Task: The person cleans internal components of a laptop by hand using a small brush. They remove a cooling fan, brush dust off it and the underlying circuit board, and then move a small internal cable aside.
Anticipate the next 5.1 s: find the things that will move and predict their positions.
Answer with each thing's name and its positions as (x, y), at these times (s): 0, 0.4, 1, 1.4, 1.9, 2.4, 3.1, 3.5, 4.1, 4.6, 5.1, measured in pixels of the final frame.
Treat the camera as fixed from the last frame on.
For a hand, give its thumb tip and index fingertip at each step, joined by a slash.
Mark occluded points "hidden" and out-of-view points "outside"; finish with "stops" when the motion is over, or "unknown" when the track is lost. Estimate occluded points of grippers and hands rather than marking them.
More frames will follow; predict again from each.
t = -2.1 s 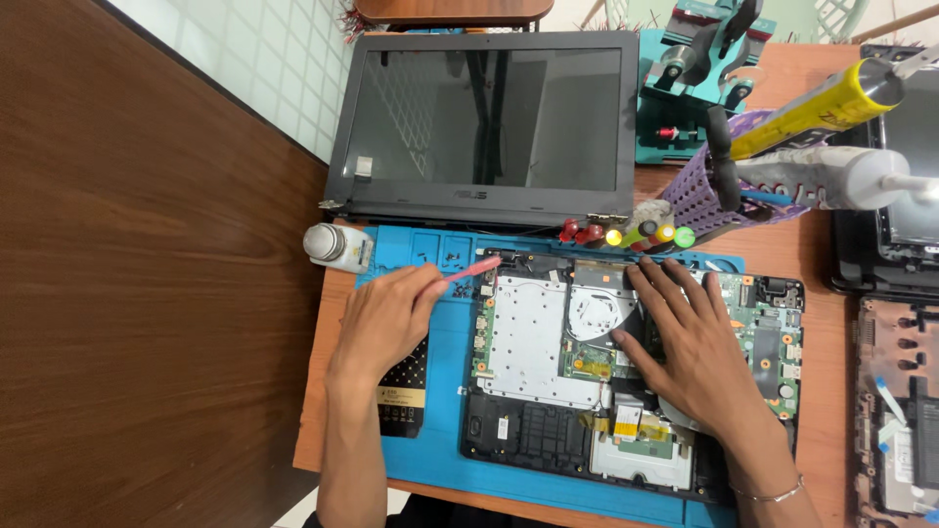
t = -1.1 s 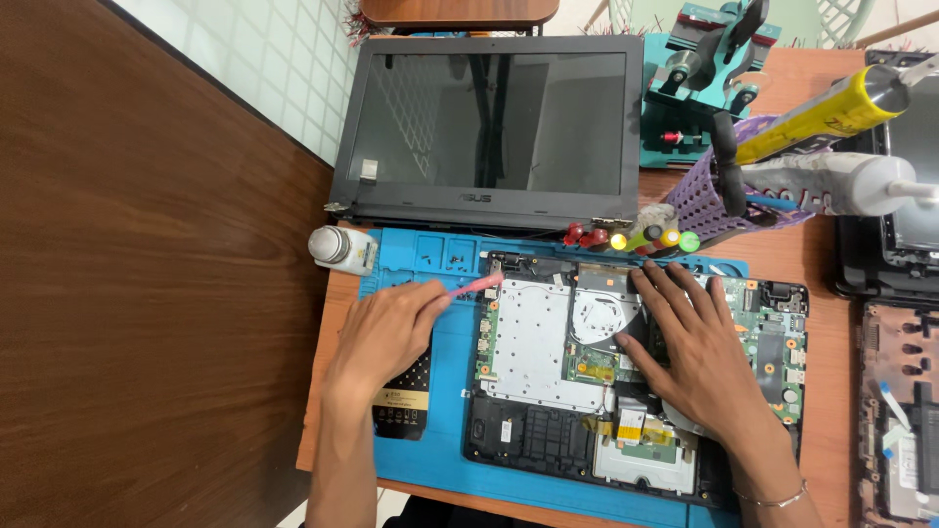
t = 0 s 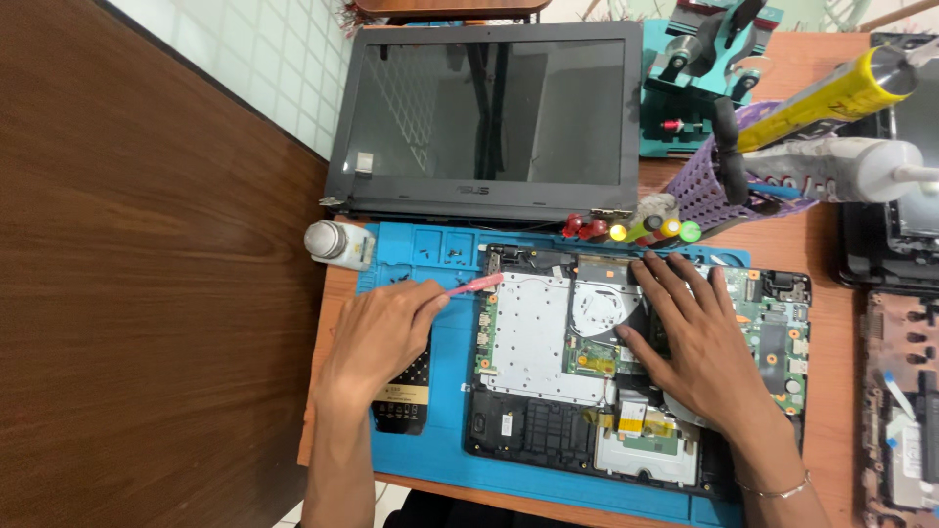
pink toothbrush: (471, 287) (463, 289) (490, 287) (479, 320) (485, 317) (481, 354) (463, 394) (459, 391) (455, 394) (468, 400) (475, 403)
left hand: (442, 295)/(430, 302) (428, 307)/(422, 312) (462, 300)/(451, 305) (452, 334)/(439, 347) (456, 332)/(445, 344) (452, 369)/(441, 383) (433, 410)/(424, 412) (430, 402)/(421, 416) (429, 406)/(420, 415) (444, 408)/(433, 416) (454, 409)/(441, 417)
right hand: (621, 331)/(638, 263) (622, 331)/(639, 263) (620, 329)/(637, 262) (619, 329)/(637, 263) (620, 330)/(639, 263) (620, 332)/(636, 266) (613, 361)/(625, 283) (566, 409)/(560, 330) stops

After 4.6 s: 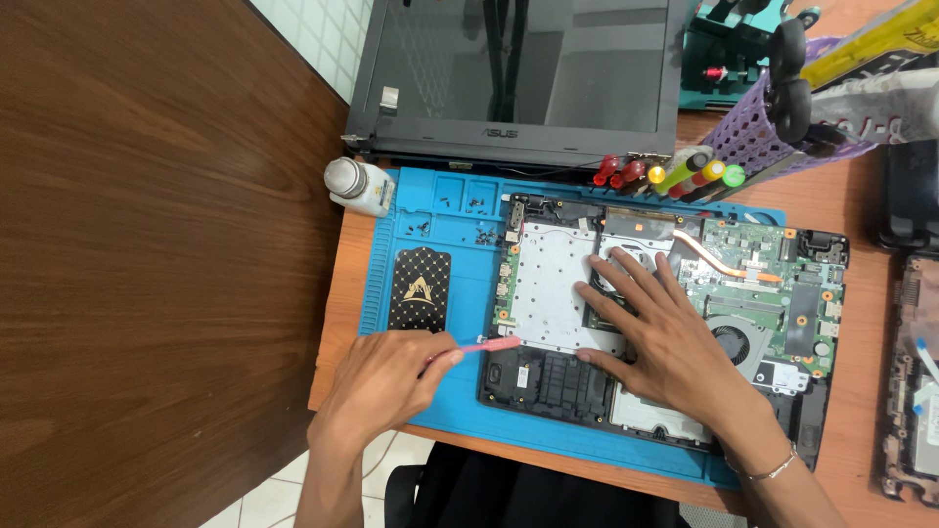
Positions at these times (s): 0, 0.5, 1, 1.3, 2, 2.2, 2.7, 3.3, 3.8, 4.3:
pink toothbrush: (486, 346) (493, 348) (494, 342) (510, 336) (509, 381) (511, 363) (506, 408) (490, 416) (499, 419) (524, 424)
left hand: (461, 352)/(449, 362) (472, 352)/(457, 362) (470, 346)/(449, 360) (483, 347)/(468, 356) (483, 384)/(472, 390) (481, 372)/(464, 383) (482, 411)/(459, 427) (460, 424)/(449, 441) (469, 426)/(465, 434) (490, 433)/(490, 428)

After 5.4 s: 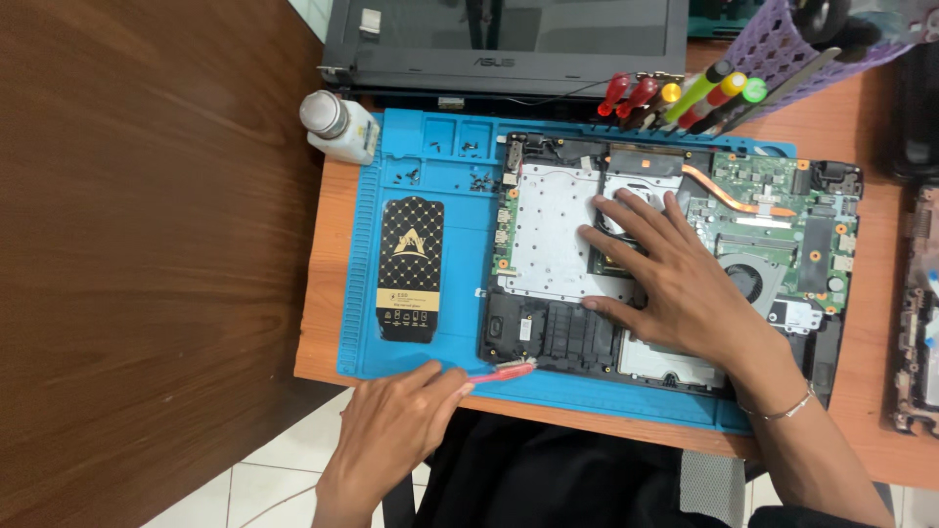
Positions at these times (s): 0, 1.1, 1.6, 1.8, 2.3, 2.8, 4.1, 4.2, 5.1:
pink toothbrush: (499, 375) (457, 348) (461, 345) (458, 343) (461, 348) (467, 347) (465, 347) (455, 340) (460, 354)
left hand: (463, 388)/(450, 390) (423, 372)/(420, 363) (427, 365)/(419, 377) (424, 362)/(424, 361) (431, 361)/(419, 370) (433, 357)/(429, 363) (434, 358)/(432, 357) (424, 354)/(422, 346) (428, 364)/(422, 365)
right hand: (584, 308)/(584, 229) (542, 371)/(520, 319) stops

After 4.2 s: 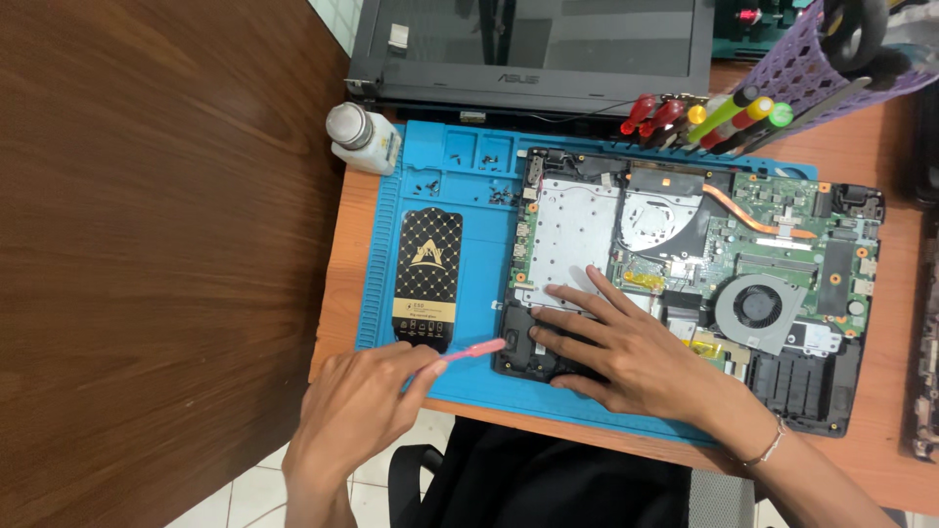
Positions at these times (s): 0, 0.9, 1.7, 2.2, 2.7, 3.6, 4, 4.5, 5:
pink toothbrush: (471, 352) (475, 366) (483, 341) (481, 338) (484, 341) (477, 342) (486, 344) (498, 372) (518, 380)
left hand: (441, 365)/(437, 356) (443, 375)/(436, 376) (454, 349)/(444, 352) (448, 351)/(444, 348) (452, 355)/(445, 353) (445, 347)/(441, 350) (453, 351)/(446, 358) (468, 376)/(460, 384) (489, 383)/(472, 395)
right hand: (555, 386)/(536, 332) (557, 386)/(535, 334) (554, 384)/(533, 332) (554, 386)/(534, 334) (553, 386)/(532, 334) (554, 387)/(535, 335) (559, 389)/(540, 336) (569, 387)/(557, 322) (613, 399)/(613, 323)

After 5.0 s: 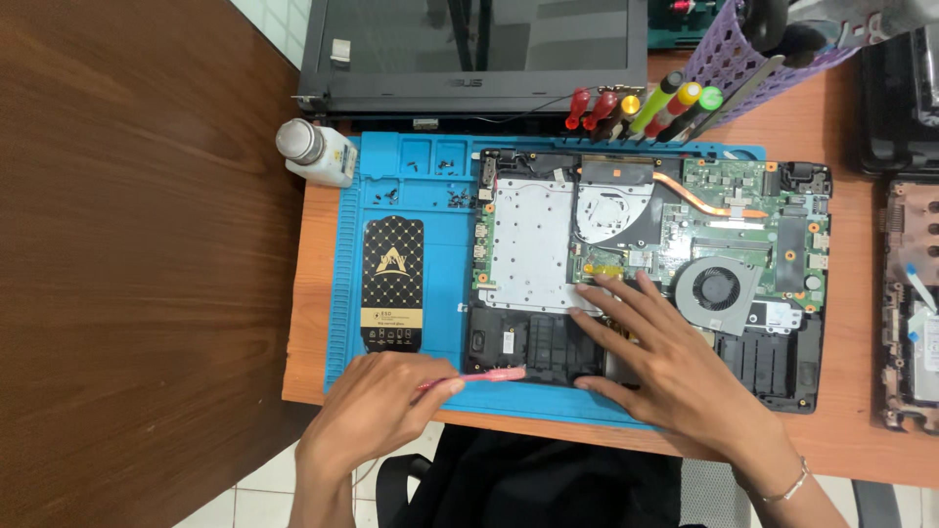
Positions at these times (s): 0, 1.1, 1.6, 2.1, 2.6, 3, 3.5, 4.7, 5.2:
pink toothbrush: (489, 375) (521, 387) (535, 360) (527, 358) (540, 350) (543, 361) (558, 369) (560, 365) (554, 362)
left hand: (459, 381)/(445, 394) (485, 395)/(472, 401) (504, 372)/(478, 376) (492, 368)/(470, 373) (505, 361)/(488, 361) (509, 366)/(491, 368) (527, 373)/(510, 375) (528, 367)/(508, 371) (520, 366)/(504, 368)
right hand: (582, 386)/(576, 311) (607, 397)/(603, 336) (608, 394)/(603, 341) stops

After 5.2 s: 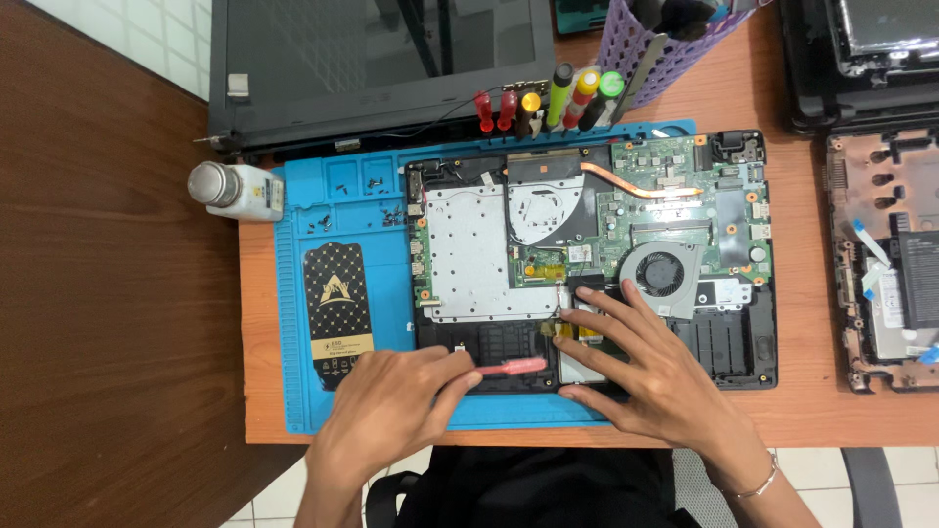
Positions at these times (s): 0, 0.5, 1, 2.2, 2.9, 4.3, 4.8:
pink toothbrush: (508, 368) (512, 382) (516, 385) (521, 404) (537, 402) (569, 401) (602, 397)
left hand: (472, 378)/(460, 380) (477, 388)/(465, 390) (483, 388)/(472, 395) (480, 410)/(466, 415) (501, 412)/(474, 419) (534, 413)/(508, 417) (556, 410)/(540, 407)
right hand: (564, 396)/(555, 345) (565, 396)/(555, 342) (564, 397)/(556, 345) (574, 405)/(560, 346) (606, 404)/(594, 346) (647, 405)/(644, 355) (657, 405)/(653, 361)

